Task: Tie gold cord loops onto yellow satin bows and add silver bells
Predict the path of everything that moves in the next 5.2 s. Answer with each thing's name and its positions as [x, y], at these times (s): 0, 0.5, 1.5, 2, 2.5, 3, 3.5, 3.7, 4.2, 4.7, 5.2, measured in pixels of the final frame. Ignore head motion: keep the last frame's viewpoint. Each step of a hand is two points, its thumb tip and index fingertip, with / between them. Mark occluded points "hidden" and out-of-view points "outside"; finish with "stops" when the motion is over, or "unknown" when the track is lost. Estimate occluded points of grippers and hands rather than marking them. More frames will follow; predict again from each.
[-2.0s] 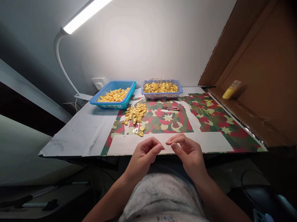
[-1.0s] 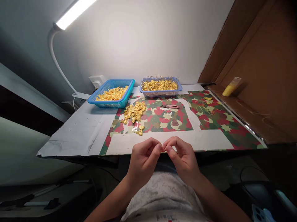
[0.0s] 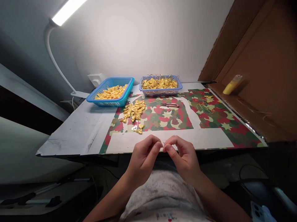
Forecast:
left hand: [160, 142]/[160, 151] [161, 143]/[160, 153] [160, 141]/[159, 151] [159, 141]/[158, 152] [160, 141]/[158, 152] [160, 141]/[160, 150] [162, 143]/[165, 147] [162, 145]/[163, 149] [161, 145]/[159, 154] [160, 140]/[159, 146] [164, 145]/[162, 153]
right hand: [167, 145]/[166, 152] [167, 143]/[167, 155] [165, 144]/[167, 153] [165, 144]/[167, 153] [164, 144]/[166, 153] [165, 143]/[167, 152] [166, 142]/[165, 144] [165, 143]/[164, 145] [161, 146]/[158, 147] [168, 128]/[166, 129] [164, 144]/[162, 148]

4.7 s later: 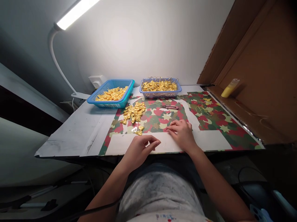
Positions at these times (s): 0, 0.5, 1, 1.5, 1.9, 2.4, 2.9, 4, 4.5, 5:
thin gold cord: [161, 142] [162, 147] [165, 145] [159, 142] [157, 137] [159, 137] [162, 141] [165, 142] [163, 141] [164, 140]
left hand: [160, 142]/[159, 148] [163, 147]/[162, 156] [165, 144]/[161, 151] [159, 140]/[156, 146] [157, 136]/[156, 140] [158, 136]/[157, 140] [161, 141]/[159, 147] [163, 142]/[160, 148] [162, 141]/[159, 147] [161, 139]/[159, 146]
right hand: [168, 130]/[166, 131] [164, 146]/[161, 150] [167, 142]/[172, 150] [169, 132]/[170, 132] [169, 131]/[168, 135] [164, 138]/[161, 140] [165, 142]/[164, 146] [170, 140]/[166, 144] [167, 141]/[164, 144] [167, 140]/[165, 143]

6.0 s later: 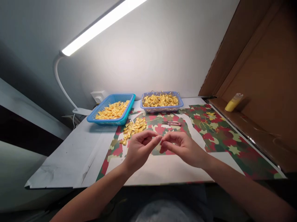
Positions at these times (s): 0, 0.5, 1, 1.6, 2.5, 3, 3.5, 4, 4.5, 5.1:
thin gold cord: [162, 138] [152, 82] [150, 82] [150, 85] stops
left hand: [162, 137]/[161, 142] [152, 80]/[150, 89] [151, 80]/[149, 87] [151, 82]/[149, 90] [147, 81]/[146, 88] stops
right hand: [161, 141]/[162, 147] [154, 76]/[150, 78] [149, 79]/[150, 84] [150, 82]/[151, 88] [149, 83]/[148, 89] stops

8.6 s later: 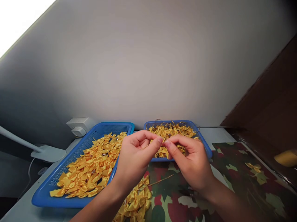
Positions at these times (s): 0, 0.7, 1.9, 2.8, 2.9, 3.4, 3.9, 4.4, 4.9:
thin gold cord: [163, 142] [164, 141] [164, 142] [164, 142] [164, 142] [163, 142] [164, 144] [168, 145] [171, 146]
left hand: [163, 138]/[158, 146] [163, 136]/[159, 146] [163, 138]/[160, 146] [165, 138]/[162, 145] [165, 138]/[162, 145] [160, 135]/[164, 142] [164, 140]/[160, 146] [170, 139]/[165, 147] [175, 141]/[169, 147]
right hand: [166, 141]/[167, 155] [166, 141]/[167, 156] [165, 142]/[167, 157] [165, 143]/[167, 156] [165, 143]/[167, 156] [164, 143]/[164, 155] [163, 145]/[164, 157] [168, 146]/[169, 161] [170, 147]/[181, 163]

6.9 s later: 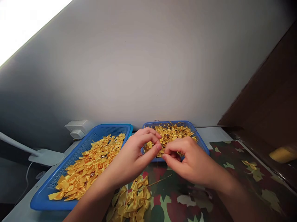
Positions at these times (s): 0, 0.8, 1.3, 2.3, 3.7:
thin gold cord: [162, 152] [169, 149] [182, 123] [202, 125] [204, 122]
left hand: [161, 143]/[159, 152] [120, 116]/[126, 119] [142, 135]/[138, 143] [179, 160]/[176, 170] [181, 164]/[182, 171]
right hand: [167, 156]/[176, 165] [177, 150]/[185, 156] [194, 121]/[192, 124] [208, 115]/[209, 118] [205, 117]/[208, 121]

